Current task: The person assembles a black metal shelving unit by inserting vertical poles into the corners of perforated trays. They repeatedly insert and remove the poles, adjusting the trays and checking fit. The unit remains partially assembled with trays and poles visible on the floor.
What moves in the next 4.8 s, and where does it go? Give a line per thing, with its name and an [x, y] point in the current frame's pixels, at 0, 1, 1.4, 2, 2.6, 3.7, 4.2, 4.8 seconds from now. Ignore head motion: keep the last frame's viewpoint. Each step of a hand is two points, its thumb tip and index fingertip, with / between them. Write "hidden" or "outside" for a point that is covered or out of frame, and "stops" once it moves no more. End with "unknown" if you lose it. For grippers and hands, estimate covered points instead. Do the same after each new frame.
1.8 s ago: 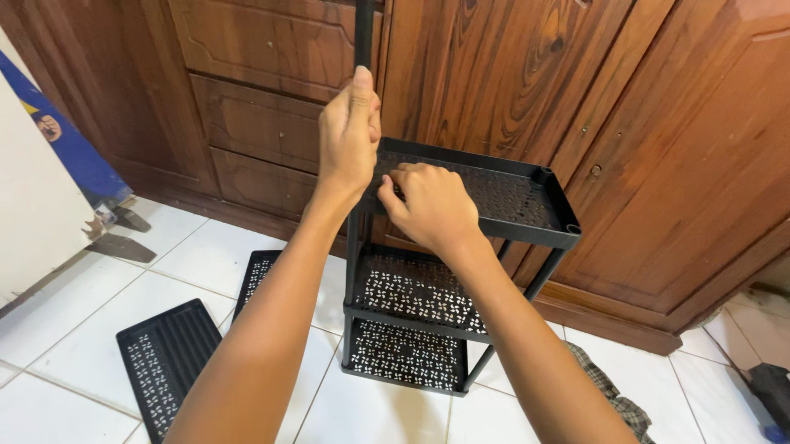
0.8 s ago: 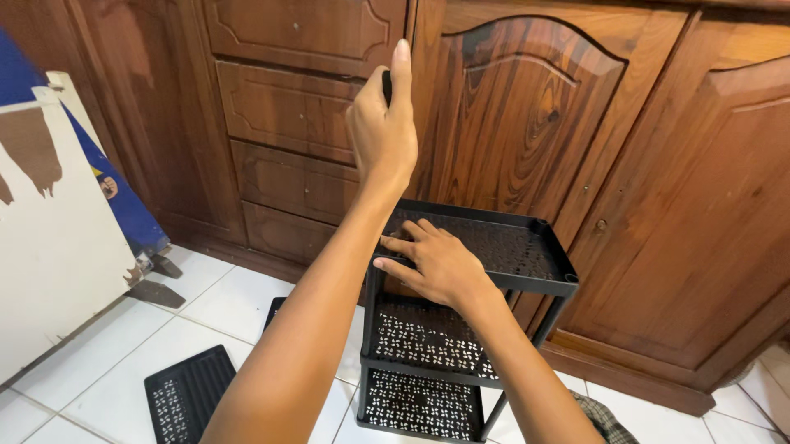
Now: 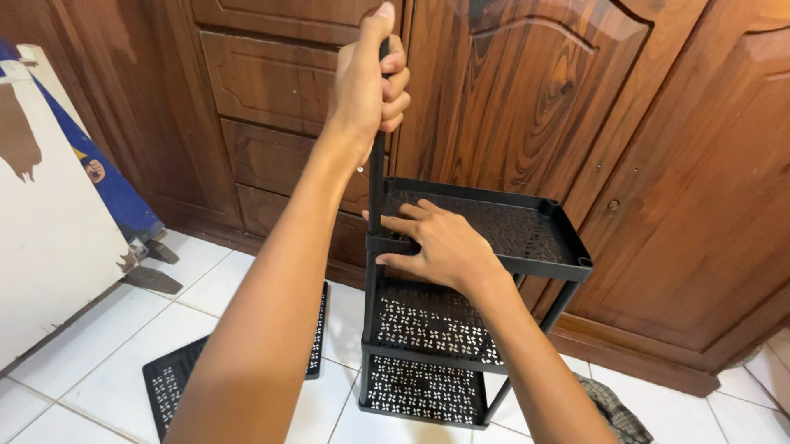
black three-tier shelving rack: [451, 314] [442, 303] [444, 300] [441, 308] [451, 322] stops
left hand: [383, 9]/[375, 74] [394, 150]/[386, 188] [390, 183]/[385, 185] [293, 248]/[301, 236] [174, 327]/[179, 316] [216, 412]/[195, 403] [220, 401]/[194, 403] [207, 334]/[209, 338]
right hand: [379, 263]/[376, 213] [384, 254]/[390, 218] [386, 251]/[402, 219] [353, 246]/[357, 224] [241, 314]/[210, 285] [232, 420]/[221, 391] [223, 427]/[221, 399] [236, 372]/[229, 347]

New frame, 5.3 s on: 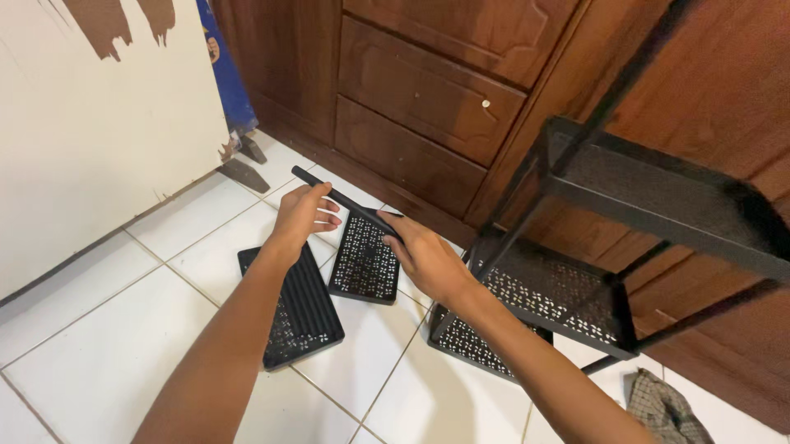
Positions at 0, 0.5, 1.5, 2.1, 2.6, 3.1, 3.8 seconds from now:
black three-tier shelving rack: [580, 277] [580, 277] [580, 277] [553, 279] [540, 268] [514, 257] [503, 255]
black pole: [348, 203] [429, 153] [754, 169] [770, 182] [746, 155] outside outside
left hand: [327, 185]/[332, 197] [408, 126]/[409, 141] outside outside [789, 159]/[760, 164] outside outside
right hand: [385, 240]/[381, 213] [482, 212]/[485, 178] outside outside outside [697, 269]/[703, 230] [707, 226]/[680, 204]

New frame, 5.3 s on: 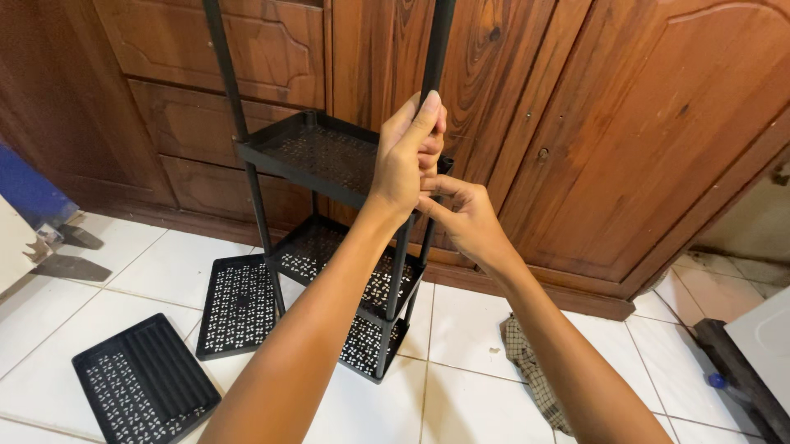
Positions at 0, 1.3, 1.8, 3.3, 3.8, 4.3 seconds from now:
black three-tier shelving rack: [346, 253] [401, 268] [402, 269] [391, 264] stops
black pole: [430, 92] [387, 101] [383, 101] [445, 95] [508, 91] [528, 101]
left hand: [429, 95]/[435, 132] [393, 84]/[401, 123] [386, 77]/[397, 120] [432, 165]/[440, 145] [426, 200]/[426, 188] [447, 199]/[444, 197]
right hand: [415, 201]/[406, 189] [384, 207]/[386, 194] [381, 227]/[380, 194] [404, 227]/[413, 198] [468, 170]/[460, 150] [519, 109]/[510, 149]

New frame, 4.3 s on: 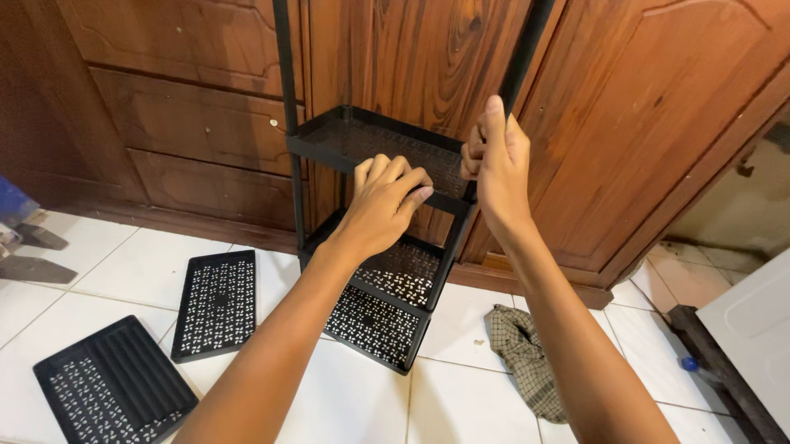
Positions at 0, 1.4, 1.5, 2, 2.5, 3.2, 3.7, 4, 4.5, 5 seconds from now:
black three-tier shelving rack: [377, 253] [378, 250] [379, 250] [383, 247] [385, 247] [371, 256] [357, 256] [358, 251] stops
black pole: [507, 92] [515, 92] [514, 93] [515, 98] [516, 93] [478, 81] [435, 83] [437, 82] [441, 88] [446, 80]
left hand: [429, 191]/[427, 189] [437, 186]/[433, 187] [438, 186]/[434, 188] [441, 187]/[437, 189] [440, 184]/[436, 186] [443, 149]/[450, 126] [431, 73]/[456, 111] [437, 76]/[431, 130] [433, 63]/[429, 124] [436, 77]/[445, 127]
right hand: [499, 101]/[491, 140] [478, 93]/[499, 127] [470, 97]/[498, 126] [472, 111]/[515, 128] [475, 103]/[506, 128] [431, 215]/[432, 189] [405, 225]/[404, 198] [405, 223]/[402, 191] [406, 222]/[412, 198] [414, 214]/[414, 192]

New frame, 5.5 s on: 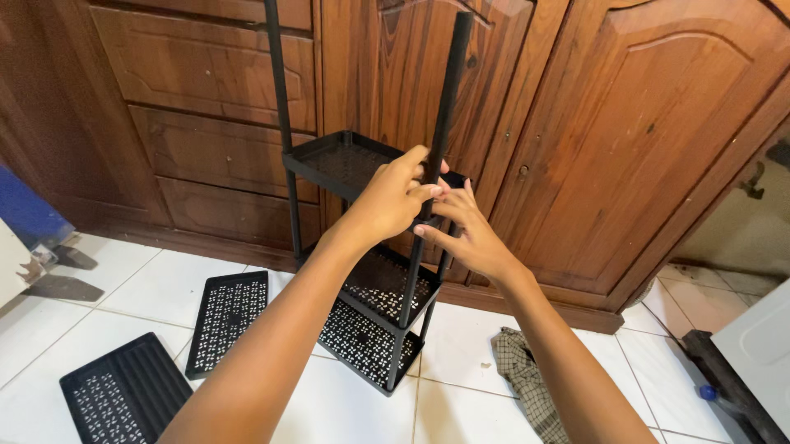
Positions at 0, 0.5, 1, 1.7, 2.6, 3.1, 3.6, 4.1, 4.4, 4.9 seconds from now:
black pole: [444, 117] [439, 119] [437, 119] [435, 115] [422, 121] [424, 110] [423, 113] [427, 119] stops
left hand: [438, 187]/[441, 169] [431, 184]/[434, 167] [433, 168]/[438, 140] [431, 175]/[432, 159] [433, 61]/[438, 74] [424, 54]/[436, 90] [424, 74]/[446, 88] [420, 184]/[431, 161] [422, 185]/[427, 164] [426, 180]/[428, 159]
right hand: [418, 233]/[422, 216] [419, 233]/[423, 213] [416, 228]/[415, 207] [414, 229]/[417, 206] [397, 234]/[401, 204] [395, 235]/[404, 219] [394, 236]/[404, 219] [400, 239]/[410, 214] [405, 236]/[414, 210] [407, 229]/[419, 202]

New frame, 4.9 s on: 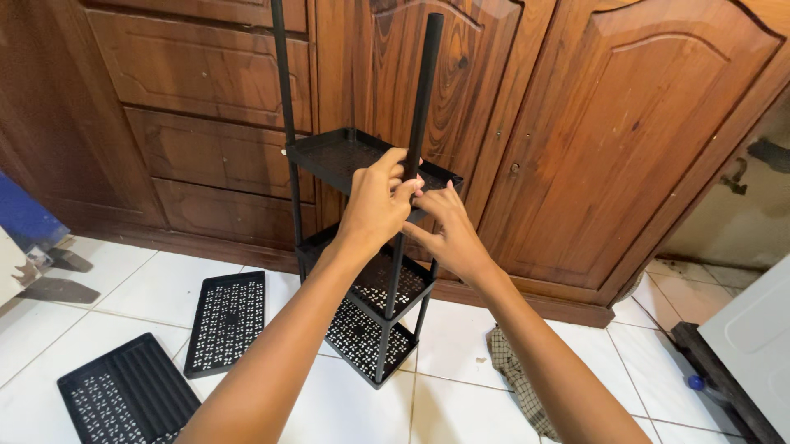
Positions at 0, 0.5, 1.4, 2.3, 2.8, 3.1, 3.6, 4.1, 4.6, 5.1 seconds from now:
black three-tier shelving rack: [368, 265] [369, 268] [391, 270] [389, 273] [388, 273] [388, 270] [386, 267] [388, 270] [384, 269] [377, 279]
black pole: [283, 62] [283, 62] [283, 62] [339, 116] [340, 119] [339, 117] [336, 123] [342, 126] [344, 124] [369, 111]
black pole: [418, 117] [467, 119] [512, 113] stops
left hand: [417, 179]/[419, 159] [369, 198]/[374, 184] [336, 199]/[336, 177] [344, 89]/[359, 109] [333, 82]/[353, 124] [326, 75]/[346, 125] [346, 118]/[357, 125] [347, 109]/[362, 150] [338, 103]/[350, 150] [355, 125]/[380, 164]
right hand: [401, 227]/[412, 201] [434, 224]/[437, 206] [386, 201]/[382, 183] [338, 227]/[344, 202] [334, 229]/[348, 209] [331, 224]/[353, 213] [343, 223]/[353, 206] [339, 229]/[350, 210] [333, 229]/[349, 193] [351, 232]/[377, 216]

